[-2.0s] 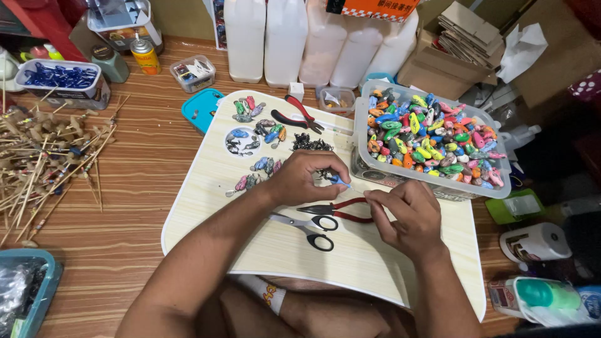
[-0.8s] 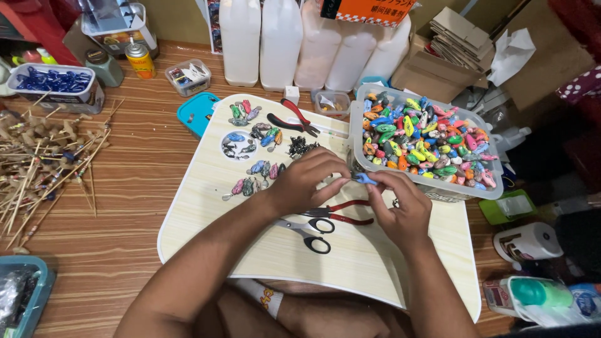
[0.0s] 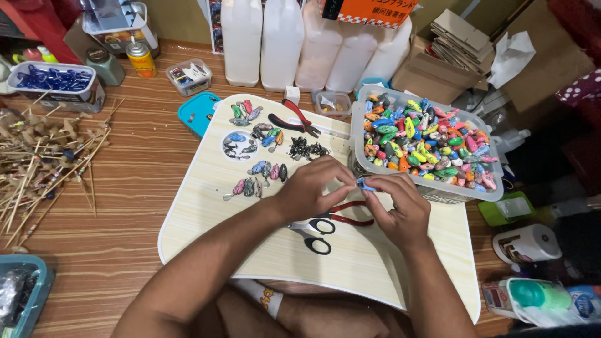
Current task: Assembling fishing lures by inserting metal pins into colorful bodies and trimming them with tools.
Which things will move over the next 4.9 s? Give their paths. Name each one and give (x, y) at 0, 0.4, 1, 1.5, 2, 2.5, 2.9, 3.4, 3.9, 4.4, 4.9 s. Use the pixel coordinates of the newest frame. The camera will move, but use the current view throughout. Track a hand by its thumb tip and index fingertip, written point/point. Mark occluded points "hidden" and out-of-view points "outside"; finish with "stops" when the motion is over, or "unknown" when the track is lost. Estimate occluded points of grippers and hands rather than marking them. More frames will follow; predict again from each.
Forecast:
light blue fishing lure: (365, 186) (364, 183) (363, 188) (364, 186) (364, 181) (366, 176) (363, 180) (359, 184) (354, 197) (357, 192) (354, 178)
left hand: (351, 187)/(353, 185) (347, 184)/(350, 182) (347, 184)/(349, 189) (350, 184)/(350, 184) (349, 186)/(346, 181) (351, 192)/(347, 187) (347, 182)/(346, 185) (346, 177)/(350, 180) (346, 181)/(348, 185) (344, 180)/(348, 184) (344, 177)/(339, 178)
right hand: (365, 186)/(366, 181) (364, 190)/(366, 178) (362, 189)/(361, 183) (362, 191)/(366, 181) (367, 183)/(371, 184) (363, 181)/(369, 183) (359, 184)/(361, 187) (366, 185)/(365, 182) (359, 199)/(356, 194) (359, 192)/(356, 186) (361, 188)/(362, 183)

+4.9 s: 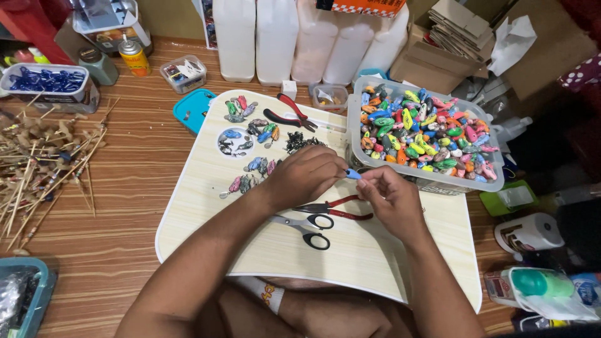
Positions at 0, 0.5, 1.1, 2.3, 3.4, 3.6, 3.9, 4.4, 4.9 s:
light blue fishing lure: (352, 174) (360, 171) (360, 176) (368, 171) (370, 177) (374, 177) (379, 172) (372, 177) (367, 176)
left hand: (342, 173)/(337, 174) (335, 167)/(341, 158) (345, 177)/(351, 172) (345, 178)/(350, 166) (346, 181)/(352, 173) (349, 183)/(355, 177) (352, 185)/(353, 174) (346, 186)/(336, 176) (350, 180)/(357, 172)
right hand: (359, 184)/(360, 179) (371, 179)/(373, 176) (372, 180)/(374, 176) (377, 177)/(379, 171) (371, 181)/(368, 181) (378, 178)/(373, 180) (379, 175)/(379, 175) (372, 182)/(371, 179) (367, 184)/(367, 174)

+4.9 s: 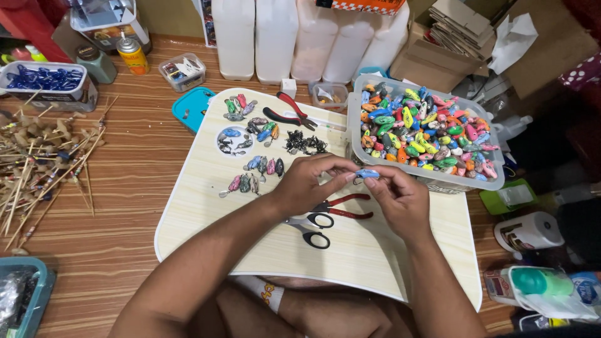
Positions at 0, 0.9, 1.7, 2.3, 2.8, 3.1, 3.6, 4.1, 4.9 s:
light blue fishing lure: (367, 174) (368, 175) (352, 190) (351, 188) (356, 188) (355, 183) hidden hidden (349, 190)
left hand: (350, 177)/(356, 169) (354, 188)/(358, 178) (353, 187)/(359, 179) (354, 180)/(354, 183) (355, 190)/(356, 180) (355, 186)/(358, 180) (352, 183)/(352, 179) stops
right hand: (366, 182)/(367, 171) (383, 173)/(383, 170) (365, 181)/(365, 178) (367, 188)/(367, 184) (365, 184)/(366, 183) (370, 184)/(370, 184) (367, 182)/(369, 183) (370, 182)/(372, 182) (372, 182)/(373, 181)

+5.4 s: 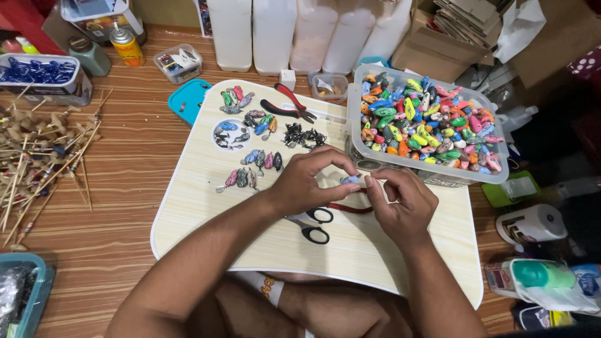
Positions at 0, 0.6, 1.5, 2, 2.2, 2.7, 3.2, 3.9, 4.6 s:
light blue fishing lure: (350, 179) (355, 183) (349, 166) (358, 162) (356, 164) (356, 166) (354, 172) (351, 180) (355, 172)
left hand: (354, 188)/(352, 174) (353, 193)/(345, 177) (345, 165)/(339, 152) (353, 180)/(347, 163) (350, 177)/(343, 167) (350, 177)/(345, 151) (351, 178)/(363, 153) (348, 171)/(350, 172) (353, 176)/(361, 165)
right hand: (370, 176)/(373, 173) (364, 180)/(357, 176) (353, 180)/(351, 176) (363, 172)/(366, 173) (364, 178)/(360, 180) (367, 179)/(367, 180) (366, 181)/(368, 179) (356, 189)/(360, 176) (365, 184)/(371, 171)

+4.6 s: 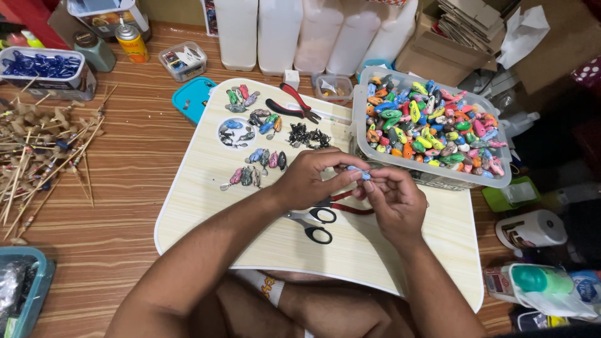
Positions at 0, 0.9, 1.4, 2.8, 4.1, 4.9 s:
left hand: (357, 177)/(365, 166) (357, 185)/(367, 167) (355, 185)/(366, 169) (352, 175)/(359, 140) (353, 178)/(357, 176) (353, 172)/(359, 167)

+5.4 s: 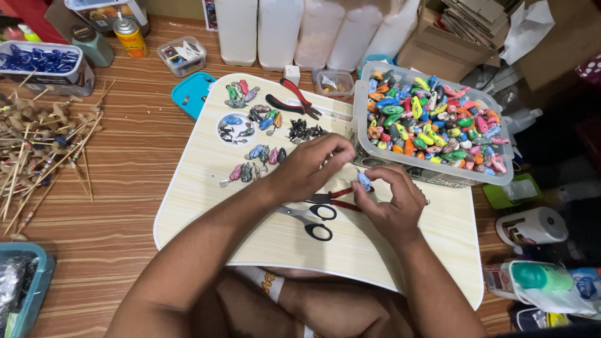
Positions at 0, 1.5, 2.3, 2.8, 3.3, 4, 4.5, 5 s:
light blue fishing lure: (364, 181) (351, 163) (343, 151) (346, 163) (343, 167) (345, 164) (336, 154) (344, 160)
red-handled needle-nose pliers: (332, 198) (332, 198) (398, 181) (383, 183) (383, 183) (384, 184) (377, 178) (391, 183)
left hand: (347, 157)/(353, 157) (352, 176)/(361, 152) (346, 162)/(353, 139) (347, 173)/(354, 156) (347, 176)/(347, 161) (347, 176)/(348, 160) (339, 163)/(341, 148) (347, 170)/(352, 152)
right hand: (356, 181)/(369, 173) (359, 220)/(350, 190) (393, 201)/(389, 199) (382, 194)/(377, 178) (384, 194)/(380, 179) (383, 190)/(389, 182) (377, 187)/(379, 177) (385, 193)/(384, 181)

